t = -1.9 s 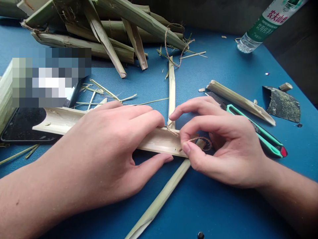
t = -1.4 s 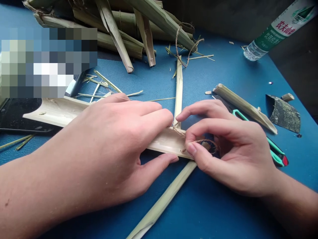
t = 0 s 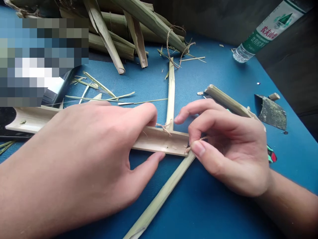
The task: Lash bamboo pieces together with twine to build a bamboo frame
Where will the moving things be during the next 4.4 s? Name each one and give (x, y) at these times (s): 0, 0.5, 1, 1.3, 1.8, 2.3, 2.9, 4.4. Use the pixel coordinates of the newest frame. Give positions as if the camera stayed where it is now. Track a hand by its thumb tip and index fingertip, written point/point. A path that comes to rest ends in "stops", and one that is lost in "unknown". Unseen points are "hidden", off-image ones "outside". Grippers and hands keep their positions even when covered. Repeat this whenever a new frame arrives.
split bamboo half with drilled holes: (142, 139) (138, 144) (135, 149) (138, 153) (133, 154) (130, 153) stops
short piece of jute twine: (203, 139) (203, 139) (204, 137) (205, 142) (193, 149) (190, 150) stops
right hand: (190, 146)/(194, 150) (187, 146)/(193, 150) (188, 143)/(192, 148) (187, 141)/(189, 153) (180, 159)/(184, 165) (176, 158)/(180, 165) (173, 155)/(179, 161) (170, 158)/(179, 162)

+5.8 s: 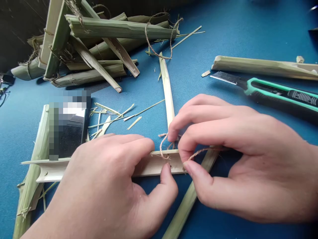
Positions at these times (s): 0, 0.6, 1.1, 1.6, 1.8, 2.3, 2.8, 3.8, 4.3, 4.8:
split bamboo half with drilled holes: (139, 166) (138, 167) (139, 166) (142, 167) (140, 169) (132, 166) (128, 166) (152, 167) (142, 168) (178, 165)
left hand: (162, 168)/(139, 185) (163, 165)/(139, 184) (160, 162)/(139, 183) (162, 164)/(142, 185) (161, 161)/(143, 185) (163, 163)/(131, 182) (158, 161)/(137, 177) (164, 167)/(155, 179) (151, 170)/(160, 161) (159, 191)/(171, 191)
right hand: (181, 165)/(189, 167) (183, 164)/(191, 169) (180, 165)/(188, 168) (180, 165)/(190, 168) (181, 165)/(190, 167) (179, 167)/(188, 168) (182, 168)/(188, 170) (186, 165)/(192, 169) (181, 163)/(192, 167) (188, 160)/(190, 167)

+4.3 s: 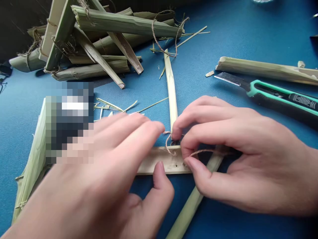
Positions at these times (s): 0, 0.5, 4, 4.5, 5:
split bamboo half with drilled holes: (144, 163) (179, 162) hidden (159, 139) hidden
short piece of jute twine: (201, 151) (203, 149) (201, 133) (185, 152) (191, 141)
left hand: (153, 166)/(162, 157) (160, 185)/(172, 186) unknown
right hand: (182, 160)/(192, 164) (188, 157)/(190, 164) (208, 128)/(206, 143) (192, 130)/(183, 137) (194, 139)/(188, 146)

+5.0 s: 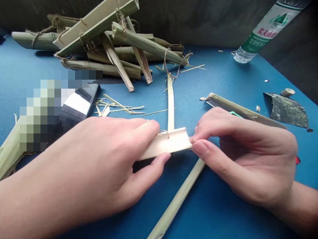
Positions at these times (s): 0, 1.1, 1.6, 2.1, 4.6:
split bamboo half with drilled holes: hidden (144, 149) (177, 132) (174, 134) hidden
short piece of jute twine: (192, 141) (192, 150) hidden hidden hidden
right hand: (194, 141)/(191, 143) (191, 138)/(192, 141) (179, 162)/(192, 169) (181, 155)/(176, 148) (183, 141)/(180, 148)

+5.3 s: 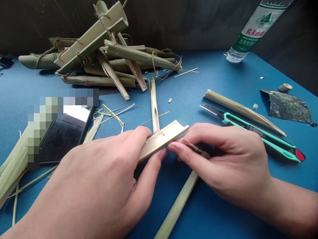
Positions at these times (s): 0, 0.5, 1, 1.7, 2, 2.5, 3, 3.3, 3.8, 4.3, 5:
split bamboo half with drilled holes: (148, 147) (166, 130) (140, 157) (162, 132) (134, 158) (134, 161) (128, 160) (132, 160) (162, 133) (128, 166) (162, 134)
short piece of jute twine: (191, 146) (182, 157) (168, 146) (171, 148) (173, 150) (174, 152) (173, 151) (174, 152) (172, 153) (178, 158) (177, 157)
left hand: (155, 156)/(150, 143) (155, 164)/(177, 160) (158, 152)/(164, 148) (164, 145)/(166, 166) (166, 149)/(170, 150) (167, 152)/(170, 163) (158, 149)/(168, 146) (160, 151)/(168, 154) (165, 150)/(168, 173) (164, 158)/(176, 167) (159, 161)/(180, 160)
right hand: (173, 146)/(179, 157) (172, 154)/(171, 163) (175, 149)/(171, 151) (177, 152)/(174, 155) (178, 151)/(176, 151) (178, 154)/(175, 156) (179, 153)/(175, 157) (179, 153)/(176, 157) (178, 154)/(175, 159) (185, 157)/(179, 164) (184, 155)/(178, 170)

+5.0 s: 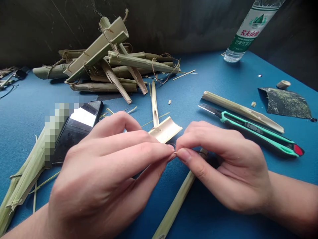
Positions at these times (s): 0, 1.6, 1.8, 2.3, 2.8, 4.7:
split bamboo half with drilled holes: (161, 133) (149, 156) (149, 157) (150, 158) (149, 151) (148, 147)
short piece of jute twine: (175, 153) (179, 138) (178, 139) (176, 141) (176, 141) (175, 137)
left hand: (160, 157)/(178, 155) (166, 159)/(154, 171) (165, 157)/(154, 169) (165, 160)/(151, 173) (161, 153)/(155, 157) (159, 153)/(152, 146)
right hand: (182, 151)/(176, 163) (184, 141)/(187, 151) (183, 141)/(184, 151) (182, 140)/(183, 151) (183, 135)/(175, 144) (182, 143)/(180, 149)

